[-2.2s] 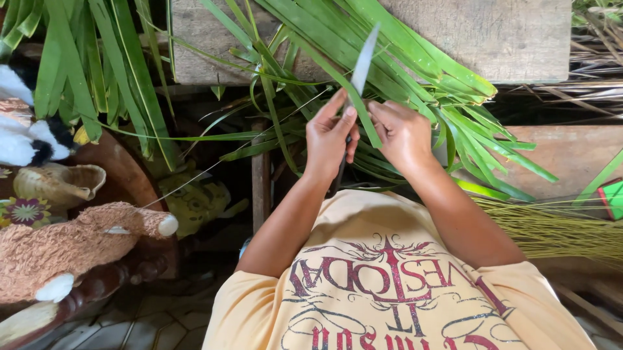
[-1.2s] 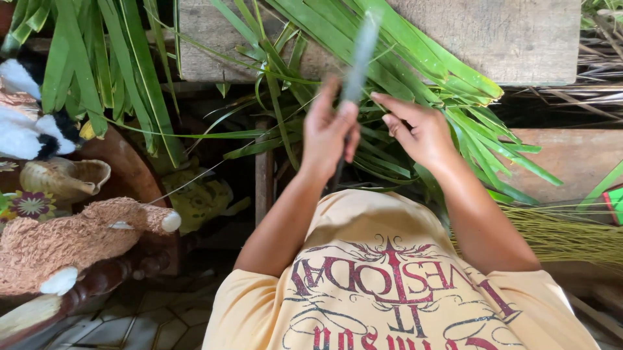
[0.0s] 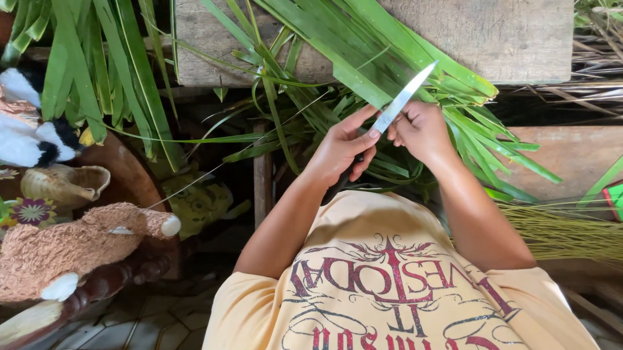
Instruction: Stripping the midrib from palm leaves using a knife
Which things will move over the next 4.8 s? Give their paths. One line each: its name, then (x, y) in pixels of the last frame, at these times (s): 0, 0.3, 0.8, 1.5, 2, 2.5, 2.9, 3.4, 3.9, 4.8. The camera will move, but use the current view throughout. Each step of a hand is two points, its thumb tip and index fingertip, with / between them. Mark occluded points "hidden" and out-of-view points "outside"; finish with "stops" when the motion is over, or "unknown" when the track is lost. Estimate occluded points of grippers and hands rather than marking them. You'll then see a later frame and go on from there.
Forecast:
black-handled knife: (383, 122) (376, 117) (329, 85) (351, 88) (386, 124) (365, 94) (323, 83) (386, 120) (367, 103) (355, 101)
green palm leaf with midrib: (387, 105) (381, 107) (370, 117) (398, 108) (381, 114) (377, 118) (389, 132) (431, 111) (423, 119) (420, 146)
left hand: (379, 132)/(379, 103) (375, 121)/(373, 103) (330, 93)/(328, 80) (346, 102)/(342, 73) (379, 132)/(388, 105) (358, 108)/(361, 84) (322, 90)/(311, 59) (383, 131)/(379, 91) (365, 116)/(364, 83) (350, 110)/(348, 83)
right hand: (394, 115)/(389, 125) (387, 116)/(393, 125) (385, 123)/(383, 128) (406, 113)/(394, 121) (393, 118)/(387, 124) (388, 126)/(383, 143) (394, 136)/(382, 144) (402, 106)/(404, 104) (393, 111)/(390, 101) (384, 123)/(379, 122)

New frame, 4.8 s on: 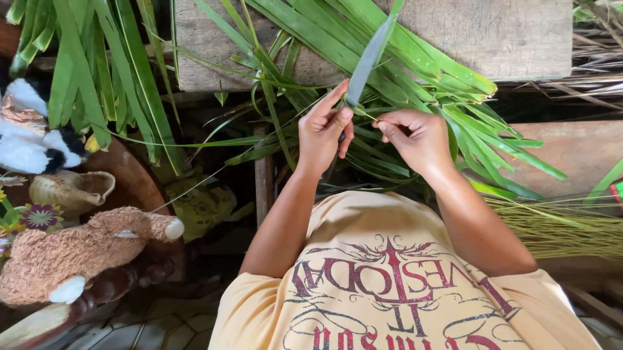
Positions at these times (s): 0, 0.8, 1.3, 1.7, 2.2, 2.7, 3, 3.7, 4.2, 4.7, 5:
black-handled knife: (352, 100) (353, 100) (352, 103) (361, 110) (357, 106) (423, 121) (436, 138) (499, 182) (489, 174) (403, 117) (365, 112)
green palm leaf with midrib: (419, 144) (433, 156) (458, 164) (472, 159) (500, 160) (533, 138) (544, 145) (582, 208) (570, 206) hidden hidden
left hand: (348, 110)/(345, 83) (351, 110)/(337, 79) (350, 107)/(350, 91) (350, 126)/(356, 96) (370, 113)/(353, 75) (448, 160)/(425, 96) (451, 183)/(446, 114) (500, 196)/(506, 181) (492, 188)/(492, 176) (414, 129)/(406, 117) (370, 122)/(368, 113)
right hand: (382, 122)/(377, 121) (387, 117)/(378, 117) (377, 121)/(371, 119) (388, 129)/(381, 133) (393, 135)/(384, 133) (370, 152)/(373, 152) (390, 167)/(399, 163) (515, 203)/(507, 198) (518, 199)/(514, 191) (456, 92)/(458, 85) (395, 66)/(406, 50)

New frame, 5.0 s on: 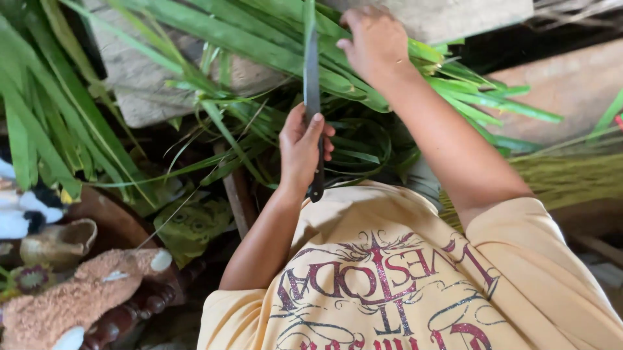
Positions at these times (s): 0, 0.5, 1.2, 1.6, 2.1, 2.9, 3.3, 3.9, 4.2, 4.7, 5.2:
black-handled knife: (312, 105) (295, 103) (312, 115) (279, 93) (313, 102) (292, 102) (286, 95) (304, 98) (270, 88) (303, 96) (266, 99)
long green palm leaf with midrib: (326, 15) (266, 40) (270, 53) (259, 68) (281, 69) (293, 86) (291, 84) (297, 79) (298, 85) (300, 82) (302, 95)
left hand: (319, 115)/(317, 104) (296, 112)/(286, 85) (308, 125)/(304, 100) (280, 111)/(268, 89) (314, 117)/(304, 96) (297, 115)/(278, 92) (290, 111)/(270, 91) (312, 113)/(292, 89) (278, 107)/(255, 88) (307, 114)/(286, 91) (274, 111)/(252, 92)
right hand: (338, 44)/(345, 23) (318, 79)/(324, 72) (326, 98)/(325, 113) (329, 119)/(327, 131) (326, 100)/(322, 97) (338, 103)/(332, 104) (333, 103)/(329, 108) (316, 88)/(315, 88) (351, 102)/(348, 108) (326, 97)/(320, 98) (327, 106)/(318, 102)

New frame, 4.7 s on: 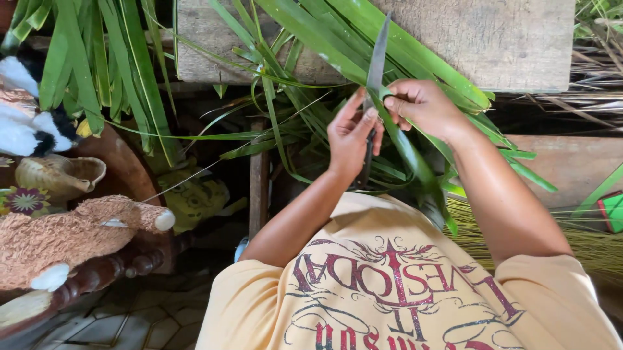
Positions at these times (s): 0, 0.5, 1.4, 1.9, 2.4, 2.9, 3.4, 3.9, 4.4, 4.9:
black-handled knife: (373, 95) (339, 88) (363, 100) (361, 99) (357, 99) (354, 94) (321, 83) (336, 91) (365, 101) (382, 113)
long green palm leaf with midrib: (372, 84) (371, 95) (369, 89) (367, 87) (368, 94) (360, 85) (355, 82) (371, 85) (393, 101) (388, 102)
left hand: (370, 113)/(359, 87) (342, 101)/(328, 78) (362, 117)/(356, 82) (361, 117)/(356, 85) (358, 115)/(351, 85) (356, 99)/(343, 74) (325, 95)/(302, 65) (341, 109)/(311, 72) (358, 113)/(353, 73) (379, 124)/(379, 93)
right hand: (390, 104)/(383, 104) (391, 111)/(381, 106) (376, 87)/(363, 93) (364, 93)/(369, 99) (361, 88)/(365, 97) (355, 90)/(357, 95) (361, 91)/(365, 97) (364, 90)/(363, 74) (397, 116)/(390, 116) (389, 108)/(388, 119)

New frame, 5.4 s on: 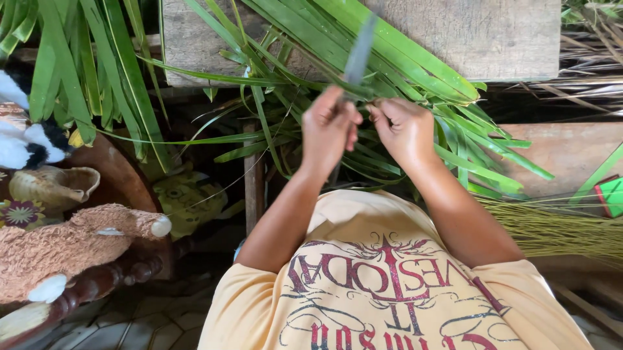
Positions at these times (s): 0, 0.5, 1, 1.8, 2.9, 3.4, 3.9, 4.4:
black-handled knife: (348, 92) (342, 86) (356, 100) (321, 77) (372, 110) (328, 84) (336, 87) (289, 73)
long green palm leaf with midrib: (372, 99) (368, 100) (381, 99) (384, 118) (379, 98) (367, 111) (376, 108) (388, 99)
left hand: (350, 108)/(345, 81) (342, 101)/(337, 74) (350, 112)/(338, 69) (328, 96)/(322, 67) (369, 122)/(367, 91) (332, 99)/(321, 71) (337, 104)/(325, 78) (297, 87)/(278, 60)
right hand: (374, 107)/(376, 115) (369, 104)/(364, 105) (375, 101)/(365, 94) (387, 132)/(383, 133) (380, 107)/(392, 123) (375, 118)/(379, 120) (383, 117)/(367, 106) (402, 113)/(384, 98)

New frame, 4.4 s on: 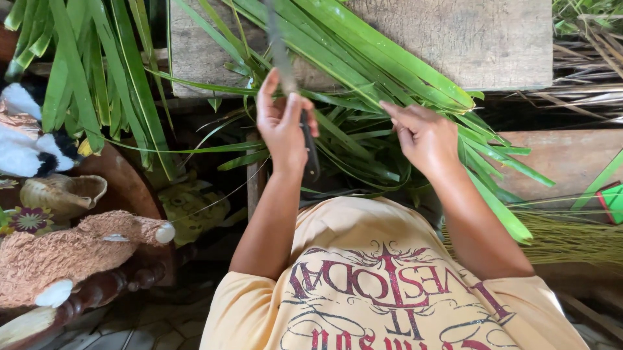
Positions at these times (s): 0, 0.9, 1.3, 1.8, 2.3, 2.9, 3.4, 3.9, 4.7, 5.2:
black-handled knife: (290, 86) (351, 100) (370, 117) (385, 140) (377, 127) (363, 112) (305, 85) (365, 110) (380, 129) (366, 113)
long green palm leaf with midrib: (385, 109) (385, 127) (385, 115) (387, 108) (380, 106) (369, 101) (334, 95) (383, 101) (430, 110) (387, 116)
left hand: (298, 99)/(279, 74) (351, 115)/(345, 86) (364, 126)/(365, 102) (381, 148)/(380, 110) (375, 133)/(374, 107) (364, 123)/(356, 98) (310, 97)/(292, 75) (365, 123)/(353, 84) (373, 145)/(375, 102) (362, 130)/(363, 107)
right hand: (399, 122)/(381, 108) (380, 140)/(379, 99) (382, 138)/(380, 138) (395, 125)/(389, 125) (384, 121)/(391, 135) (377, 121)/(378, 123) (389, 121)/(379, 115) (390, 109)/(386, 104) (408, 106)/(407, 102) (400, 134)/(395, 136)

